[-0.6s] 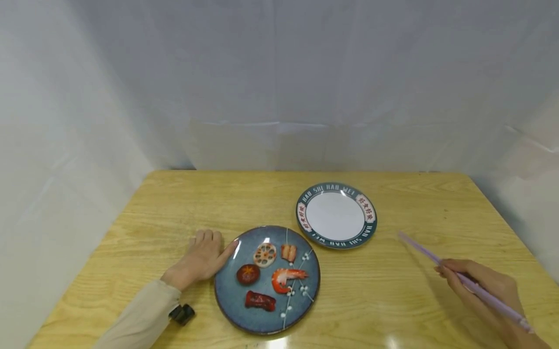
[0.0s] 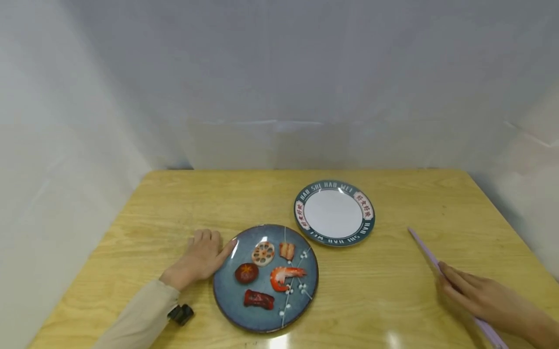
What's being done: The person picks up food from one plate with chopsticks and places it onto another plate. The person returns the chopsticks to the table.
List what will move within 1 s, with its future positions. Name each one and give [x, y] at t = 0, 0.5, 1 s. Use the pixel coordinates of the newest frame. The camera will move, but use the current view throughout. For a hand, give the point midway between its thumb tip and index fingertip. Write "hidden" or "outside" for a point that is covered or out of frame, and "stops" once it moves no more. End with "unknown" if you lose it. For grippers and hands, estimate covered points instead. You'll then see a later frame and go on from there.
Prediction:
pair of purple chopsticks: [455, 286] [441, 287] hidden

